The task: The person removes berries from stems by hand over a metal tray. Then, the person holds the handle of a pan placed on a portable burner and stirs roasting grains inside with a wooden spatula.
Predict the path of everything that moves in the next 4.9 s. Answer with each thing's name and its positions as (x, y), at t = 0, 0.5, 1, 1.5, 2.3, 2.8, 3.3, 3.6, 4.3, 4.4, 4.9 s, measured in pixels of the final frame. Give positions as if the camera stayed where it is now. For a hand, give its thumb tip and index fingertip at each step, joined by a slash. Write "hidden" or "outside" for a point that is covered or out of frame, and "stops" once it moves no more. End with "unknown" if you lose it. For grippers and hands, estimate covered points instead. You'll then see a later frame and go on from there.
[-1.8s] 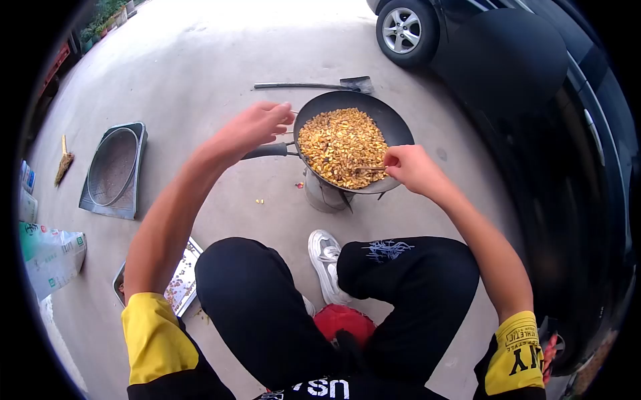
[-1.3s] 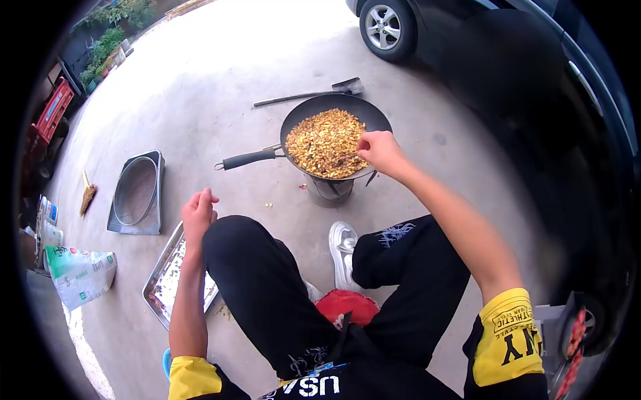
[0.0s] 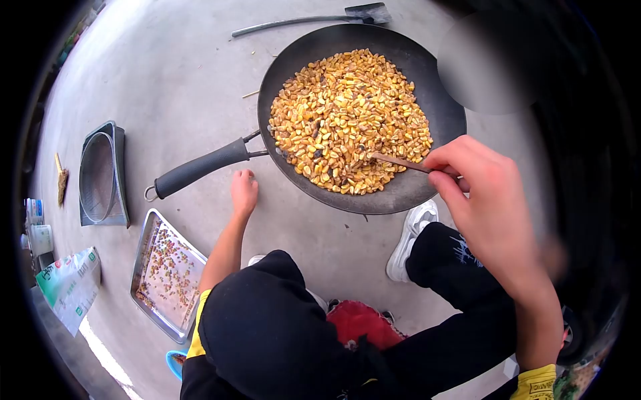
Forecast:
wooden spatula: (395, 160) (404, 163) (401, 162) (403, 166) (412, 172) (418, 172) (406, 171) (438, 186) (424, 127) (439, 143) (439, 186)
left hand: (251, 180)/(249, 176) (250, 188)/(248, 186) (263, 188)/(262, 182) (264, 195)/(266, 189) (268, 199)/(267, 195) (249, 198)/(251, 196) (276, 225)/(272, 213) (274, 226)/(272, 221) (262, 228)/(261, 219) (262, 228)/(261, 219) (266, 137)/(272, 130)
right hand: (442, 176)/(439, 168) (447, 174)/(444, 168) (441, 174)/(439, 164) (441, 175)/(439, 168) (446, 187)/(444, 180) (457, 199)/(450, 186) (446, 180)/(450, 186) (484, 191)/(486, 199) (466, 136)/(471, 147) (485, 161)/(484, 165) (478, 194)/(476, 193)

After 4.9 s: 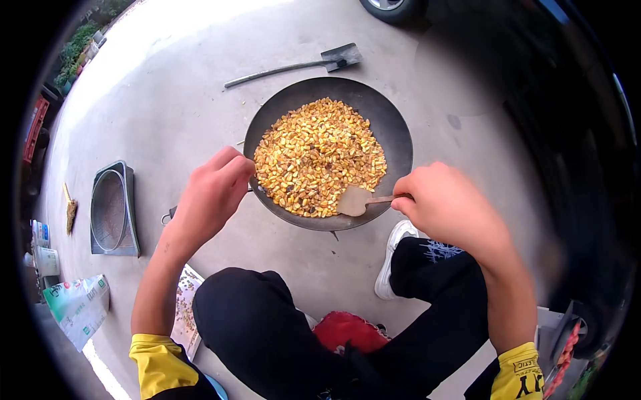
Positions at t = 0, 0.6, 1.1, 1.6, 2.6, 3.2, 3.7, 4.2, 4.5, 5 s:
wooden spatula: (372, 200) (410, 183) (391, 200) (352, 188) (327, 147) (380, 203) (328, 166) (310, 136) (372, 188) (353, 149)
left hand: (244, 178)/(247, 174) (205, 215)/(206, 185) (203, 209)/(197, 204) (205, 206)/(204, 202) stops
right hand: (404, 202)/(407, 201) (440, 185)/(435, 184) (420, 195)/(425, 195) (366, 182)/(377, 183) (344, 138)/(350, 139) (413, 190)/(414, 189) (341, 162)/(350, 166) (330, 133)/(334, 130) (408, 183)/(407, 176) (366, 147)/(366, 143)

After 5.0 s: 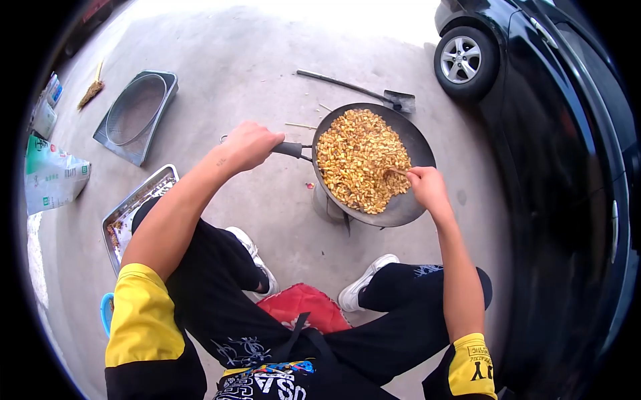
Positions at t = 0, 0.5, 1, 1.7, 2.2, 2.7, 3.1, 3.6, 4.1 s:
wooden spatula: (399, 172) (395, 144) (405, 219) (393, 158) (405, 222) (368, 168) (405, 192) (369, 182) (420, 213)
right hand: (410, 175)/(409, 173) (409, 148)/(410, 149) (430, 221)/(430, 219) (410, 159)/(413, 158) (419, 219)/(420, 224) (387, 164)/(381, 175) (422, 190)/(422, 196) (377, 180)/(376, 189) (431, 212)/(431, 214)

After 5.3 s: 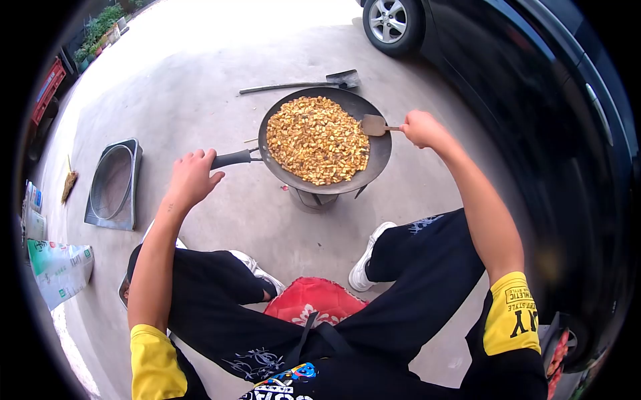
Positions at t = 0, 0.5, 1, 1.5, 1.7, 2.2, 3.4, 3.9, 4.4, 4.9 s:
wooden spatula: (387, 127) (340, 102) (329, 104) (339, 99) (313, 103) (313, 141) (305, 144) (364, 168) (342, 147) (337, 158)
right hand: (400, 128)/(403, 129) (359, 107)/(359, 108) (348, 110)/(348, 112) (357, 105)/(360, 109) (334, 107)/(334, 108) (334, 144)/(340, 143) (332, 141)/(319, 138) (391, 161)/(377, 158) (371, 147)/(360, 146) (362, 154)/(354, 154)

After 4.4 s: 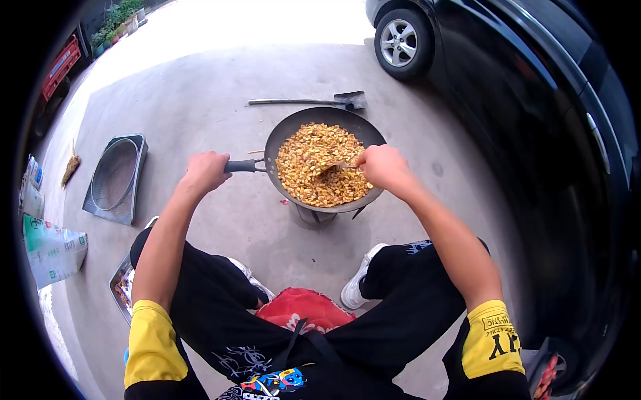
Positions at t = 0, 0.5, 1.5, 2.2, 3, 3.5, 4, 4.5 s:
wooden spatula: (345, 167) (339, 178) (331, 124) (353, 153) (337, 143) (319, 137) (351, 149) (324, 158)
right hand: (372, 169)/(361, 167) (363, 176)/(355, 175) (351, 128)/(347, 127) (379, 157)/(375, 157) (361, 141)/(357, 141) (340, 142)/(334, 141) (374, 154)/(374, 151) (342, 162)/(340, 159)

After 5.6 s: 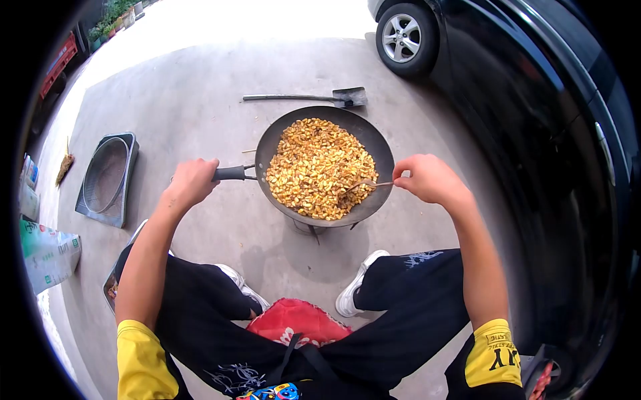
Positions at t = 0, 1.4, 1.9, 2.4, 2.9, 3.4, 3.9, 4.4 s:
wooden spatula: (373, 184) (339, 174) (339, 160) (371, 149) (317, 142) (345, 188) (354, 194) (354, 201)
left hand: (215, 183)/(209, 175) (213, 179)/(209, 176) (212, 179)/(208, 177) (210, 178)/(209, 176) (211, 177)/(209, 175) (227, 187)/(225, 173) (247, 264)/(242, 239) outside/(401, 391)
right hand: (400, 183)/(400, 180) (348, 170)/(350, 180) (356, 153)/(367, 153) (384, 150)/(394, 151) (332, 154)/(337, 157) (373, 210)/(372, 210) (373, 194)/(370, 186) (372, 208)/(367, 201)

